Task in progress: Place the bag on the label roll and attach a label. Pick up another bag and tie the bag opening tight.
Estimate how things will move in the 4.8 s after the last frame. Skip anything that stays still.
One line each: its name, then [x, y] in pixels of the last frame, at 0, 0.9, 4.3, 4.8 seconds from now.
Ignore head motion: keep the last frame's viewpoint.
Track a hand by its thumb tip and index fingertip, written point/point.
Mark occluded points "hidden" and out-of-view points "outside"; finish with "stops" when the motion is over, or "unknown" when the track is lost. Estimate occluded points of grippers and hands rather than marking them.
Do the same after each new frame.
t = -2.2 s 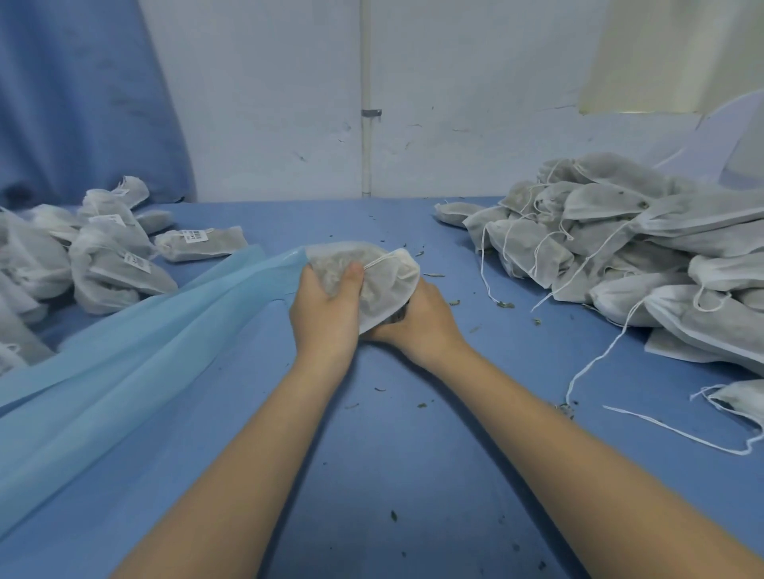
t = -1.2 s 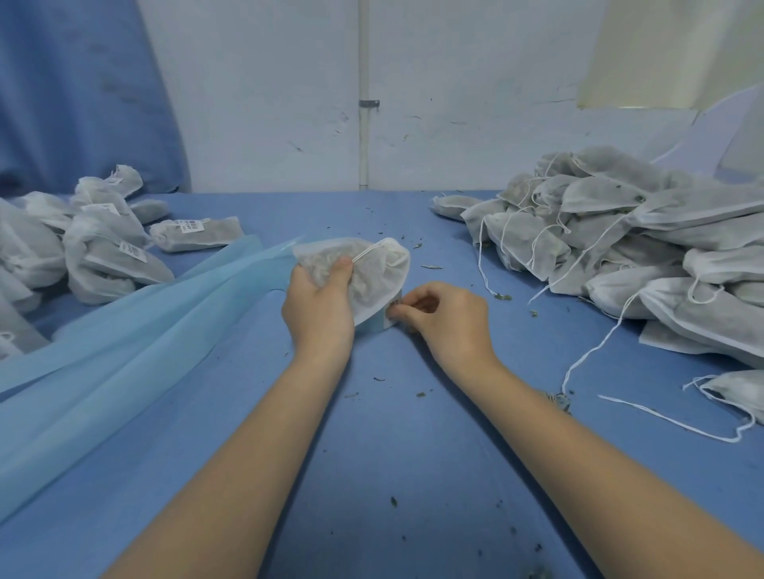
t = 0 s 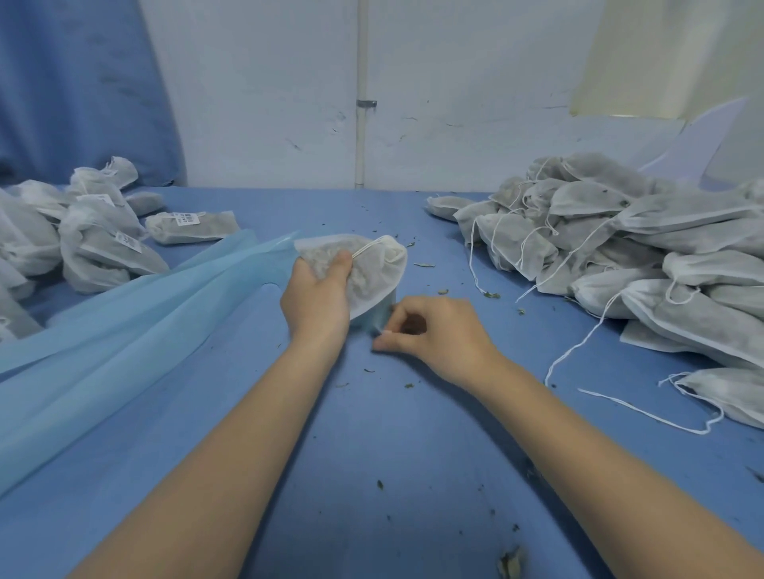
white mesh herb bag: [358, 270] [450, 296] hidden hidden
white mesh herb bag: [698, 319] [698, 319] [573, 275] [553, 290]
white barcode label: [378, 337] [456, 294] hidden hidden
left hand: [337, 248]/[332, 258] [459, 283]/[454, 290] [615, 315]/[583, 303] [589, 307]/[595, 241]
right hand: [368, 344]/[389, 340] [448, 285]/[464, 281] [563, 274]/[579, 269] [585, 283]/[584, 262]

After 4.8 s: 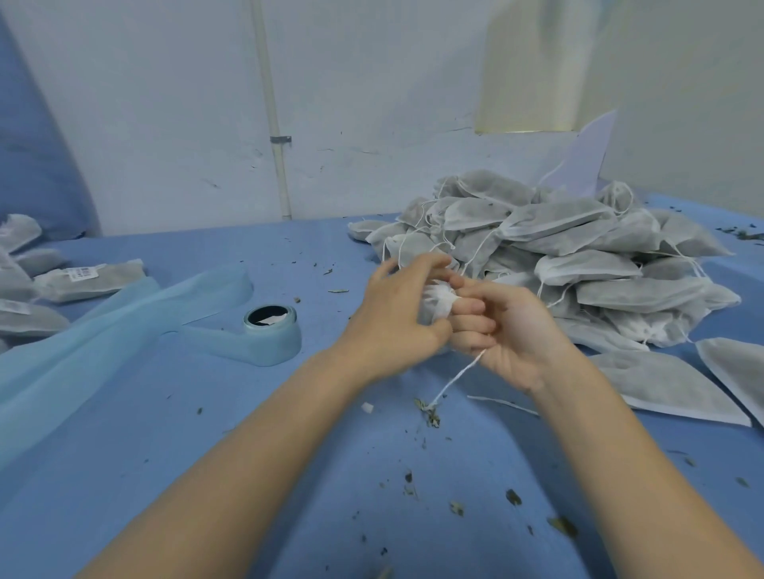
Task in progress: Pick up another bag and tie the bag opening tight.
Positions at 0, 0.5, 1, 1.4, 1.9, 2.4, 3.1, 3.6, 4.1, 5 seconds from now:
white mesh herb bag: [434, 304] [338, 364] [373, 377] [317, 374] [322, 398] [342, 396] [334, 416] [292, 396] [340, 377] [414, 402]
left hand: [449, 319]/[455, 257] [434, 299]/[416, 314] [435, 289]/[430, 292] [402, 286]/[403, 296] [383, 294]/[387, 309] [386, 293]/[394, 311] [389, 300]/[391, 315] [397, 309]/[403, 288] [384, 296]/[384, 303] [363, 268]/[369, 273]
right hand: [451, 296]/[448, 277] [443, 283]/[437, 316] [460, 299]/[448, 281] [408, 323]/[388, 275] [389, 327]/[374, 312] [390, 318]/[376, 326] [398, 317]/[393, 322] [412, 309]/[405, 312] [404, 304]/[400, 313] [397, 287]/[399, 295]

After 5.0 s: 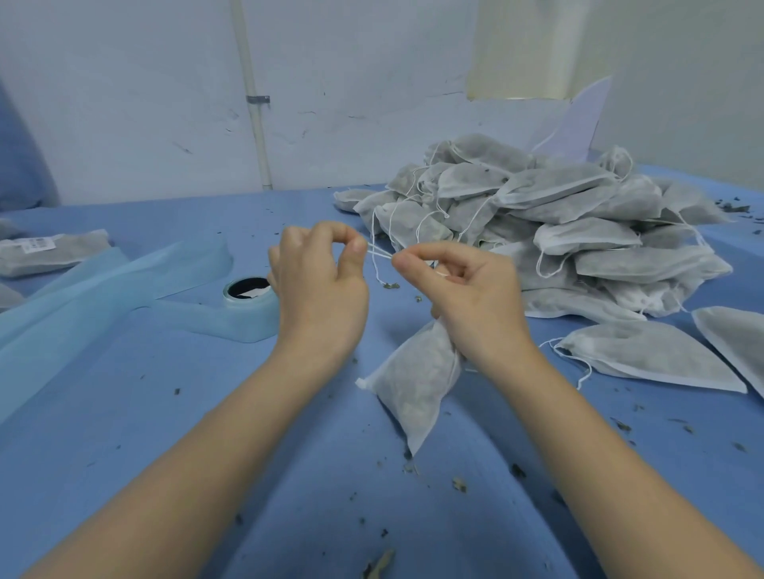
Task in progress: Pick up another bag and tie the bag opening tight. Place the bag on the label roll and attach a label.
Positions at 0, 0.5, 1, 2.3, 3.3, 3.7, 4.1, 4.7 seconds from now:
white mesh herb bag: [418, 376] [436, 318] [389, 306] [217, 247] [247, 258] [248, 257] [250, 258] [268, 240]
white barcode label: hidden hidden hidden hidden [267, 315] [266, 315] [262, 328] [286, 268]
left hand: [355, 233]/[362, 238] [430, 304]/[436, 308] [388, 256]/[408, 281] [187, 218]/[183, 233] [221, 225]/[207, 241] [220, 226]/[209, 244] [221, 225]/[206, 245] [277, 221]/[267, 231]
right hand: [394, 253]/[396, 262] [488, 223]/[487, 225] [400, 283]/[404, 286] [232, 324]/[253, 283] [263, 312]/[275, 298] [266, 307]/[278, 312] [254, 338]/[271, 336] [288, 265]/[299, 260]

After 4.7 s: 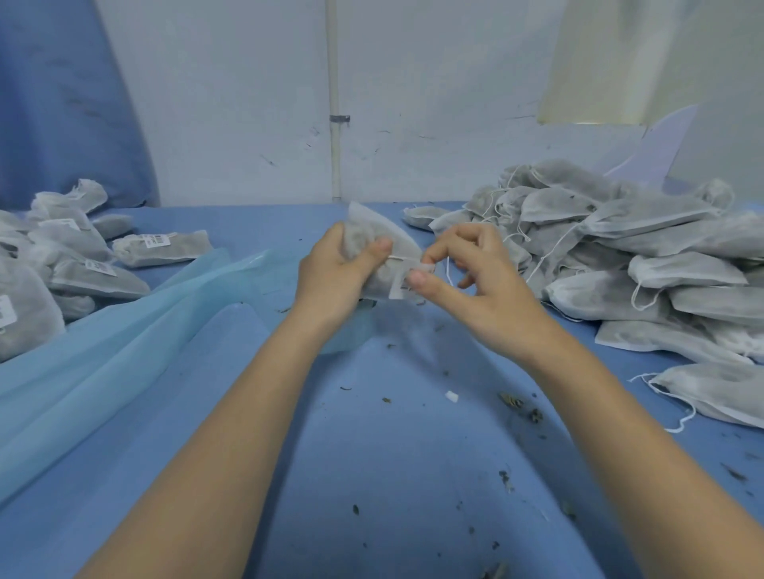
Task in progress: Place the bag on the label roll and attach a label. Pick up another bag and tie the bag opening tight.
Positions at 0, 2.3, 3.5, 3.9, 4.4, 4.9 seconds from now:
white mesh herb bag: [645, 215] [645, 215] [648, 223] [635, 244] [550, 278] [437, 376]
left hand: [387, 236]/[375, 244] [423, 236]/[430, 251] [566, 271]/[575, 295] [597, 321]/[585, 345] [558, 298]/[600, 239] [551, 285]/[537, 290]
right hand: [404, 278]/[418, 274] [414, 224]/[387, 236] [594, 280]/[586, 281] [599, 275]/[597, 275] [582, 274]/[606, 300] [574, 280]/[582, 320]

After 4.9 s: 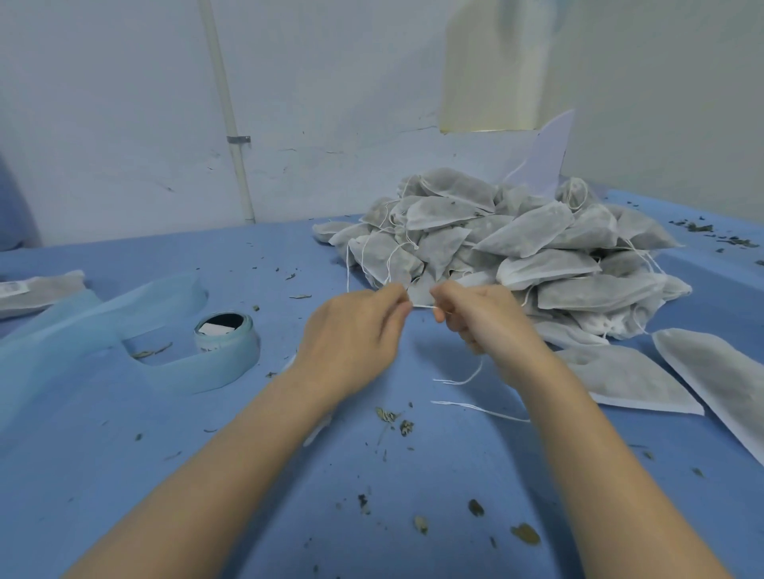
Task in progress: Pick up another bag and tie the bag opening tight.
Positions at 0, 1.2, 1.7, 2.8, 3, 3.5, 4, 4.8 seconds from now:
white mesh herb bag: [316, 400] [293, 390] [268, 382] [261, 385] [262, 385] [368, 416] [385, 360] [360, 334]
left hand: [408, 295]/[402, 300] [365, 299]/[377, 311] [371, 306]/[382, 318] [367, 303]/[365, 302] [359, 303]/[359, 308] [345, 283]/[355, 288] [382, 286]/[362, 312] [377, 301]/[392, 314]
right hand: [434, 287]/[440, 326] [383, 313]/[387, 304] [382, 307]/[382, 321] [377, 305]/[370, 313] [374, 305]/[367, 310] [375, 296]/[378, 304] [428, 264]/[429, 267] [384, 312]/[386, 311]

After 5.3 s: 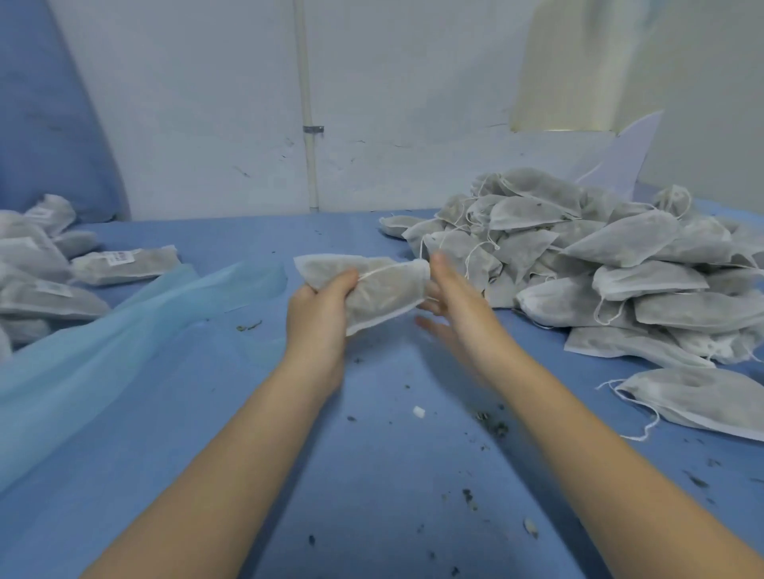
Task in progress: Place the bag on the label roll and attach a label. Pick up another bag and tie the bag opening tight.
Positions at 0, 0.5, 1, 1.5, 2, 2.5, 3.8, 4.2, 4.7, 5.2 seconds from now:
white mesh herb bag: [370, 289] [288, 261] [310, 277] [309, 278] [310, 279] [311, 279] [401, 296] [399, 291] [335, 212] hidden
label roll with blue backing: [314, 324] [307, 323] [311, 328] [309, 329] [306, 332] [292, 323] stops
white barcode label: hidden hidden [332, 329] [328, 333] [319, 344] [319, 377] [404, 299] [402, 289] [338, 200] hidden
left hand: [354, 276]/[360, 273] [273, 249]/[268, 248] [293, 257]/[285, 262] [293, 257]/[284, 263] [293, 258]/[284, 266] [293, 258]/[282, 266] [395, 328]/[405, 290] [404, 285]/[404, 277] [345, 240]/[340, 249] [400, 249]/[432, 267]
right hand: [422, 260]/[409, 269] [309, 344]/[315, 299] [299, 358]/[321, 319] [325, 335]/[330, 327] [317, 341]/[337, 347] [311, 390]/[321, 387] [401, 270]/[405, 272] [408, 279]/[406, 249] [354, 202]/[379, 210] [387, 220]/[349, 244]

